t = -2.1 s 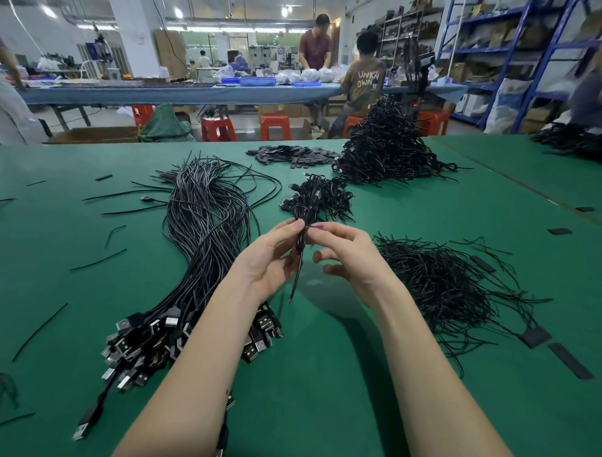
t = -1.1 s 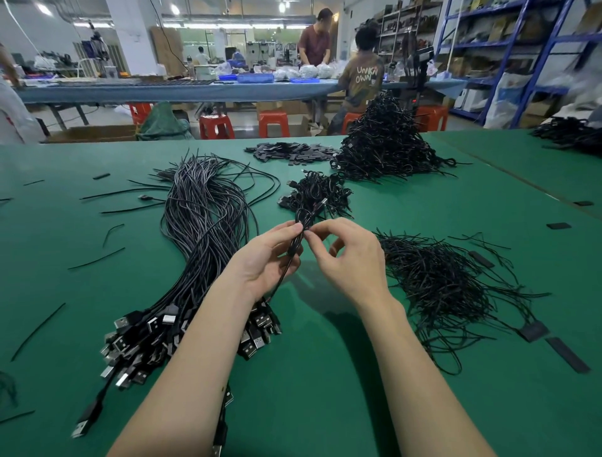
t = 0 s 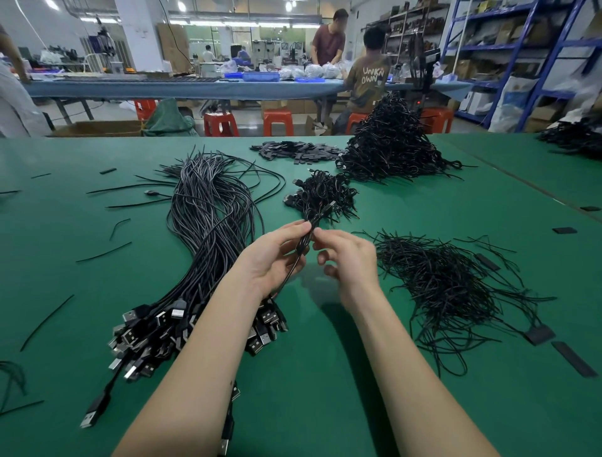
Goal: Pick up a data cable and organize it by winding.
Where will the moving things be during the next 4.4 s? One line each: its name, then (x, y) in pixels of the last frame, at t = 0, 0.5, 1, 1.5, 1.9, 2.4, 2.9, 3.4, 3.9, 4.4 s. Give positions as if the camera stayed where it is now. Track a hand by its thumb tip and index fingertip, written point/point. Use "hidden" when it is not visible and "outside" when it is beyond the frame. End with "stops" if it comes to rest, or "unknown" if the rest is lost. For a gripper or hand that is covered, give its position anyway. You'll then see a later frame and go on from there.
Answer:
black USB data cable: (307, 236) (306, 234) (311, 231) (306, 196) (302, 196) (294, 201) (296, 201) (300, 199) hidden hidden
left hand: (312, 229)/(310, 225) (311, 230)/(309, 228) (314, 227)/(313, 222) (305, 188)/(303, 189) (299, 190)/(303, 203) (292, 209)/(291, 207) (301, 206)/(293, 202) (300, 207)/(300, 209) (286, 219)/(302, 240) (343, 244)/(323, 265)
right hand: (318, 231)/(315, 237) (315, 237)/(318, 233) (313, 234)/(313, 238) (320, 245)/(315, 257) (318, 250)/(313, 261) (317, 253)/(313, 263) (315, 255)/(312, 266) (316, 253)/(313, 264) (267, 292)/(271, 298) (341, 231)/(348, 240)

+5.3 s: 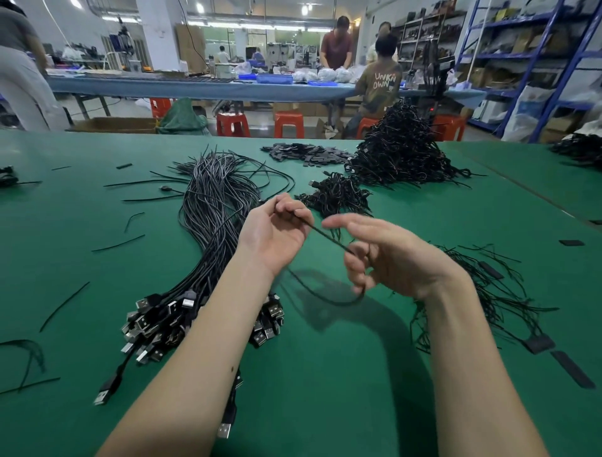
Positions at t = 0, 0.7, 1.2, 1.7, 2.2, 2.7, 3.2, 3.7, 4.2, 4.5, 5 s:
black USB data cable: (337, 243) (330, 232) (305, 244) (293, 223) (311, 245) (310, 224) (319, 213) (325, 212) (341, 222) (348, 225) (351, 232)
left hand: (289, 198)/(279, 202) (313, 203)/(341, 214) (322, 213)/(348, 242) (285, 186)/(322, 189) (318, 223)/(331, 248) (298, 197)/(295, 211) (318, 207)/(324, 219) (321, 219)/(320, 230) (331, 233)/(336, 237) (346, 229)/(341, 230) (350, 238)/(347, 239)
right hand: (342, 233)/(321, 231) (333, 217)/(327, 213) (353, 229)/(361, 234) (310, 283)/(309, 280) (336, 223)/(330, 216) (321, 245)/(317, 241) (329, 222)/(330, 218) (325, 226)/(327, 221) (333, 217)/(337, 218) (345, 216)/(351, 227) (351, 220)/(356, 225)

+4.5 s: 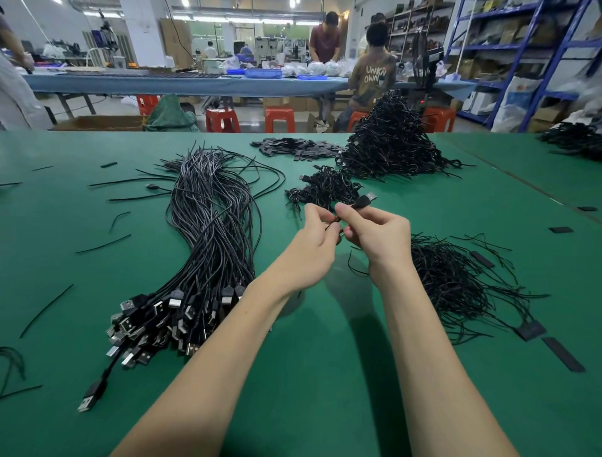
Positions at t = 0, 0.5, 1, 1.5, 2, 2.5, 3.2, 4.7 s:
black USB data cable: (339, 218) (342, 225) (320, 221) (316, 224) (318, 231) (327, 238) (317, 230) (305, 212)
black twist tie: hidden hidden (351, 260) (321, 213) (315, 236) (331, 242) (326, 229) (313, 208)
left hand: (336, 222)/(332, 223) (341, 231)/(338, 232) (310, 221)/(311, 224) (308, 225)/(309, 228) (308, 224)/(311, 236) (326, 230)/(321, 237) (324, 229)/(322, 227) (313, 207)/(300, 202)
right hand: (335, 209)/(341, 220) (341, 213)/(347, 218) (348, 262)/(357, 259) (325, 214)/(323, 216) (321, 235)/(317, 236) (333, 250)/(339, 232) (329, 228)/(342, 221) (315, 216)/(319, 197)

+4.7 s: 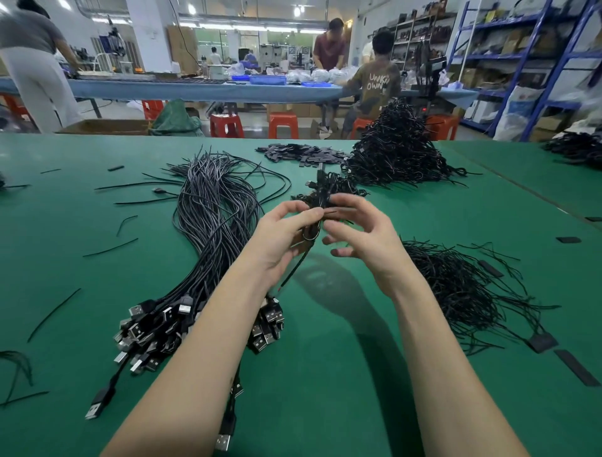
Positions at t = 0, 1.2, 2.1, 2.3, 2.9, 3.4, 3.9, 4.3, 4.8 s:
black USB data cable: (314, 219) (310, 225) (305, 224) (305, 224) (321, 221) (311, 224) (324, 200) hidden hidden
black twist tie: (323, 215) (318, 217) (316, 222) (317, 222) (329, 228) hidden hidden hidden hidden
left hand: (322, 214)/(310, 208) (316, 215)/(307, 217) (315, 218)/(305, 218) (314, 219)/(307, 221) (325, 227)/(316, 223) (311, 219)/(306, 218) (326, 199)/(324, 201) (311, 222)/(321, 237) (294, 212)/(305, 230)
right hand: (325, 223)/(328, 204) (321, 216)/(319, 226) (320, 224)/(321, 224) (318, 234)/(318, 220) (328, 232)/(329, 236) (337, 225)/(331, 248) (332, 240)/(325, 252) (319, 254)/(318, 268) (256, 296)/(274, 297)

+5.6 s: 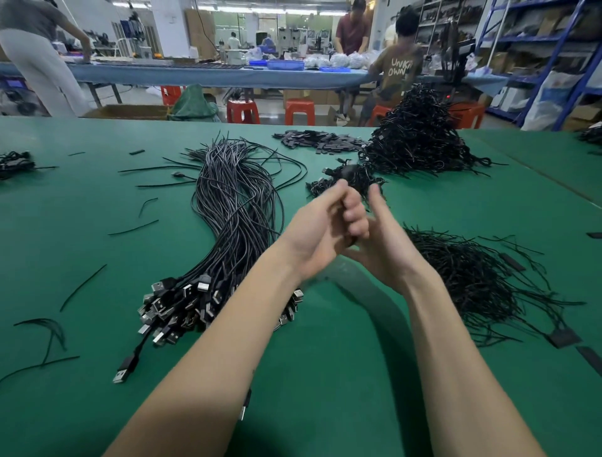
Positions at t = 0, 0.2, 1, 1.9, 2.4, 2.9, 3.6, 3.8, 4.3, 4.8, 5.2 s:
black USB data cable: (346, 193) (324, 230) (337, 258) (325, 234) (309, 209) (329, 234) (302, 212) (299, 223) (329, 212) (341, 221) (345, 203)
left hand: (349, 185)/(348, 209) (288, 181)/(287, 185) (295, 169)/(282, 186) (342, 205)/(365, 236) (302, 173)/(342, 174) (338, 224)/(349, 259) (291, 193)/(306, 198) (278, 195)/(291, 201) (321, 184)/(304, 204) (333, 192)/(333, 217) (345, 206)/(349, 215)
right hand: (368, 188)/(320, 209) (342, 198)/(319, 254) (348, 264)/(349, 265) (355, 229)/(355, 219) (332, 267)/(331, 260) (346, 219)/(357, 212) (300, 227)/(296, 220) (298, 235)/(294, 233) (345, 198)/(338, 202) (347, 206)/(345, 210) (351, 199)/(347, 193)

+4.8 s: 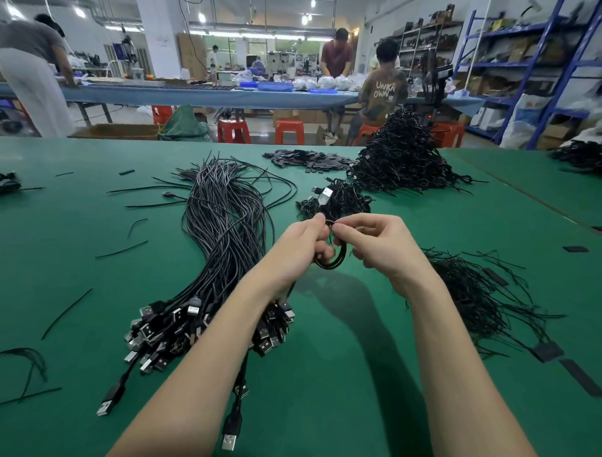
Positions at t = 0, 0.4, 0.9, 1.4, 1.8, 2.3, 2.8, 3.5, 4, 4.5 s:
black USB data cable: (330, 241) (334, 224) (351, 244) (333, 239) (334, 251) (335, 252) (323, 252) (337, 248) (323, 255) (317, 249)
black twist tie: hidden hidden hidden hidden (370, 269) (358, 226) (318, 247) (343, 251) (336, 251) (329, 240)
left hand: (321, 213)/(322, 238) (334, 227)/(338, 235) (345, 238)/(344, 239) (320, 238)/(321, 242) (323, 253)/(324, 257) (323, 252)/(325, 257) (324, 255)/(325, 246) (335, 242)/(328, 245) (331, 256)/(329, 258) (328, 248)/(330, 243)
right hand: (335, 227)/(333, 230) (339, 220)/(335, 214) (349, 229)/(355, 239) (381, 259)/(371, 252) (379, 266)/(375, 267) (366, 215)/(364, 211) (331, 243)/(331, 242) (347, 255)/(346, 251) (337, 248)/(336, 247) (331, 240)/(333, 242)

